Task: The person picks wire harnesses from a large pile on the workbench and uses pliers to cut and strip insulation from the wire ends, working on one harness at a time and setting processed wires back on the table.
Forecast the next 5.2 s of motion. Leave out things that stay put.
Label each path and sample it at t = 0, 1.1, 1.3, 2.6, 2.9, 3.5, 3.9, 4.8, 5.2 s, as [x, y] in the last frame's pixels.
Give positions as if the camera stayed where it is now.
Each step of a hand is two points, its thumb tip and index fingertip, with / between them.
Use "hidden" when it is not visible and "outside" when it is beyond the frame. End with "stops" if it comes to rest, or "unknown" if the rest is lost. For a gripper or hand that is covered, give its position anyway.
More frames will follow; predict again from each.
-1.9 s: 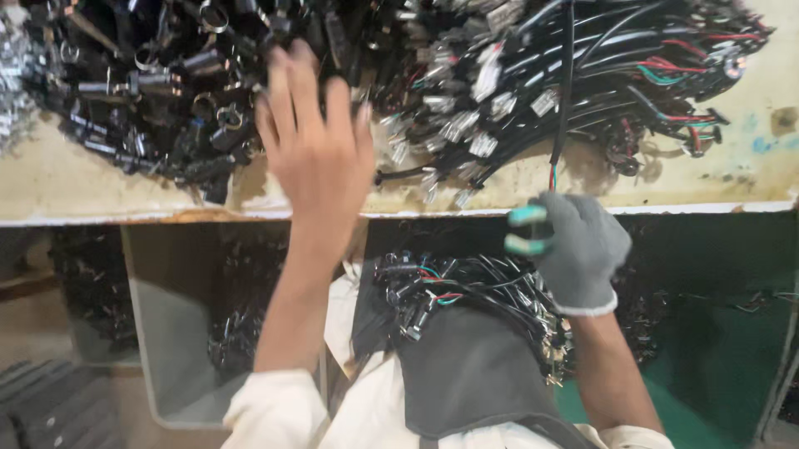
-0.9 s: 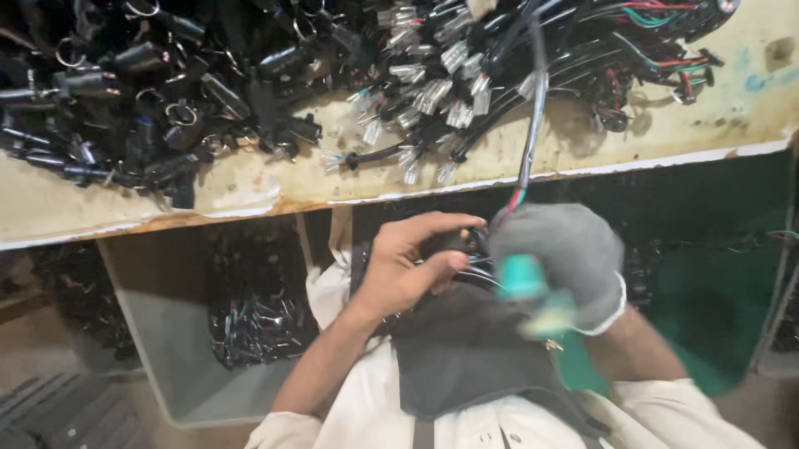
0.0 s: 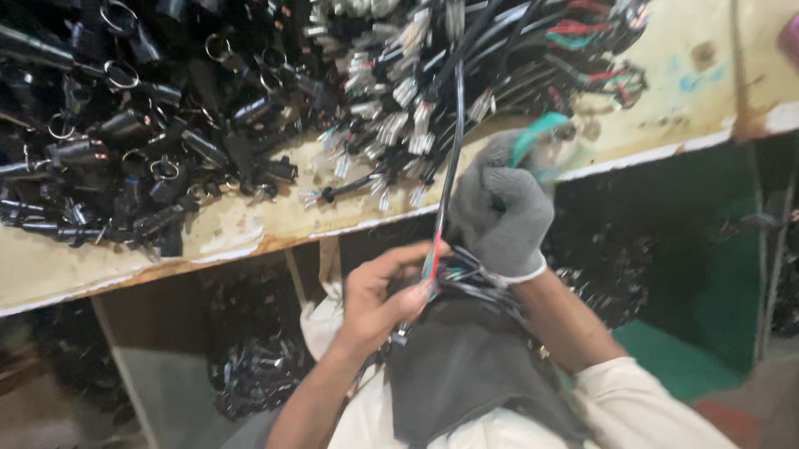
teal-handled pliers: [539, 150] [555, 41] [514, 167] [628, 240] [540, 167] [542, 162] [547, 164] [556, 166] [486, 241]
black wire harness: hidden hidden [444, 148] [357, 271] [376, 274] [377, 271] [474, 269] hidden hidden
black wire harness: hidden hidden hidden hidden hidden hidden hidden [430, 186] [360, 265]
black ignition key switch: hidden hidden hidden [411, 274] [427, 293] [433, 291] hidden hidden hidden
black ignition key switch: hidden hidden hidden hidden hidden hidden hidden [388, 253] [412, 269]
left hand: [446, 309]/[441, 243] [279, 194]/[253, 167] [300, 194]/[264, 161] [417, 277]/[429, 261] [450, 298]/[432, 228] [448, 297]/[438, 232] [411, 290]/[404, 239] [374, 265]/[394, 232] [429, 266]/[433, 246]
right hand: [483, 169]/[488, 165] [541, 59]/[563, 43] [518, 158]/[528, 156] [531, 251]/[536, 244] [515, 220]/[515, 218] [497, 200]/[501, 182] unknown

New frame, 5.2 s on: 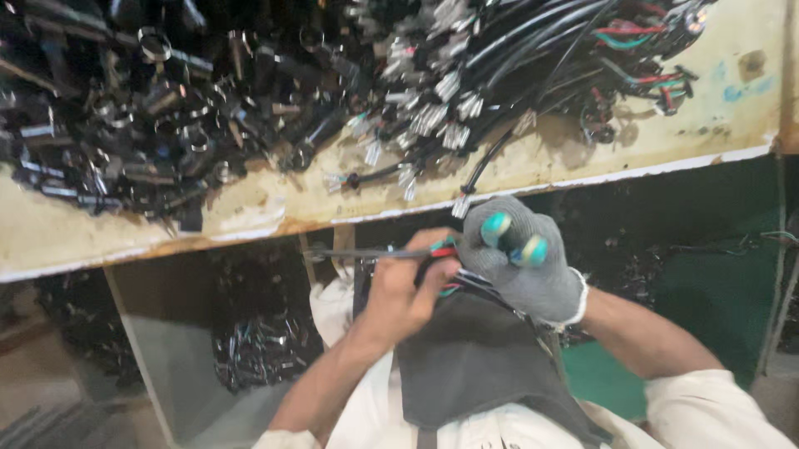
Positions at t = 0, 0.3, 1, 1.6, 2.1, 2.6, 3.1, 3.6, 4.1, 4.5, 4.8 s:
teal-handled pliers: [512, 241] [627, 249] [662, 99] [527, 199] [589, 138] [511, 233] [593, 244] [620, 192] [594, 180] [607, 203] [561, 182]
black wire harness: hidden hidden hidden [472, 204] [507, 167] [397, 234] [400, 246] [371, 305] hidden hidden hidden
black ignition key switch: hidden hidden hidden [393, 235] [431, 255] [445, 257] [445, 265] hidden hidden hidden hidden
black ignition key switch: hidden hidden hidden hidden hidden hidden hidden hidden hidden [297, 121] [334, 181]
left hand: [450, 261]/[455, 241] [450, 280]/[456, 256] [383, 242]/[379, 215] [411, 254]/[386, 214] [427, 268]/[438, 254] [459, 263]/[457, 240] [454, 263]/[466, 250] [442, 293]/[459, 246] [322, 138]/[313, 106] [308, 149]/[306, 109] [361, 187]/[335, 158]
right hand: [480, 254]/[487, 253] [568, 258]/[564, 256] [618, 99]/[645, 52] [540, 186]/[536, 159] [530, 176]/[533, 136] [470, 255]/[477, 238] [517, 269]/[525, 244] [561, 170]/[582, 144] [606, 177]/[619, 154] [605, 165]/[618, 148] [552, 190]/[566, 159]

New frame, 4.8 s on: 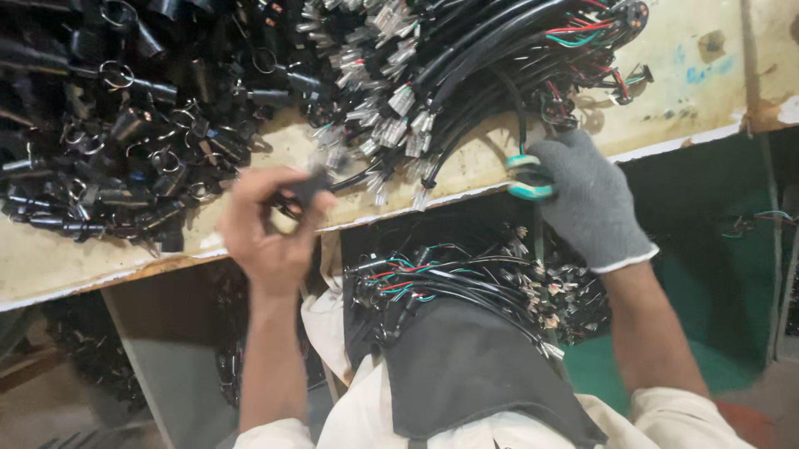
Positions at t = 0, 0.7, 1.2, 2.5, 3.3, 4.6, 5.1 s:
teal-handled pliers: [534, 177] [517, 181] [504, 239] [592, 46] [519, 199] [510, 252] [486, 300]
black wire harness: [514, 97] [484, 100] [452, 162] [449, 257] hidden hidden hidden
black wire harness: hidden hidden hidden hidden [452, 145] [361, 227] [372, 224]
black ignition key switch: [302, 192] [422, 240] [438, 245] hidden hidden hidden hidden
black ignition key switch: hidden hidden hidden hidden [234, 147] [427, 265] [431, 270]
left hand: [330, 196]/[300, 169] [420, 254]/[426, 230] [451, 247]/[451, 226] [426, 306]/[427, 268] [274, 152]/[252, 127] [434, 264]/[445, 258] [440, 264]/[450, 257]
right hand: [527, 186]/[537, 154] [524, 179]/[535, 171] [469, 249]/[466, 234] [575, 80]/[608, 28] [529, 183]/[539, 162] [462, 264]/[469, 252] [474, 298]/[450, 270]

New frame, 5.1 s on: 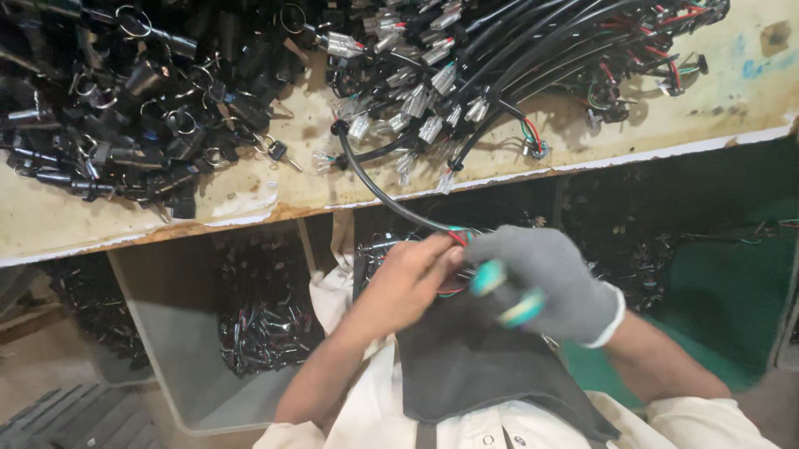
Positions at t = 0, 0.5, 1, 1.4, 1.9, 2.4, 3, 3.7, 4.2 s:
teal-handled pliers: [504, 291] [523, 269] [624, 201] [525, 160] [494, 172] [485, 274] [630, 212] [658, 208] [664, 45]
black wire harness: [390, 203] [391, 200] [407, 211] [483, 318] [483, 318] hidden hidden hidden hidden
black wire harness: [502, 104] [502, 104] [502, 104] [501, 106] [488, 129] [444, 159] [403, 173] [419, 182] [516, 281]
black ignition key switch: hidden hidden hidden hidden [295, 158] [445, 235] [441, 256] [450, 271] hidden
left hand: [460, 250]/[470, 243] [461, 250]/[470, 242] [476, 281]/[474, 234] [367, 147]/[382, 110] [296, 168]/[307, 129] [465, 244]/[471, 217] [464, 270]/[463, 241] [476, 289]/[469, 258] [435, 293]/[432, 250]
right hand: [491, 287]/[469, 257] [499, 258]/[510, 244] [557, 216]/[558, 202] [534, 163]/[544, 148] [505, 178]/[526, 164] [478, 260]/[483, 222] [569, 232]/[568, 232] [586, 230]/[577, 235] [704, 52]/[702, 22]

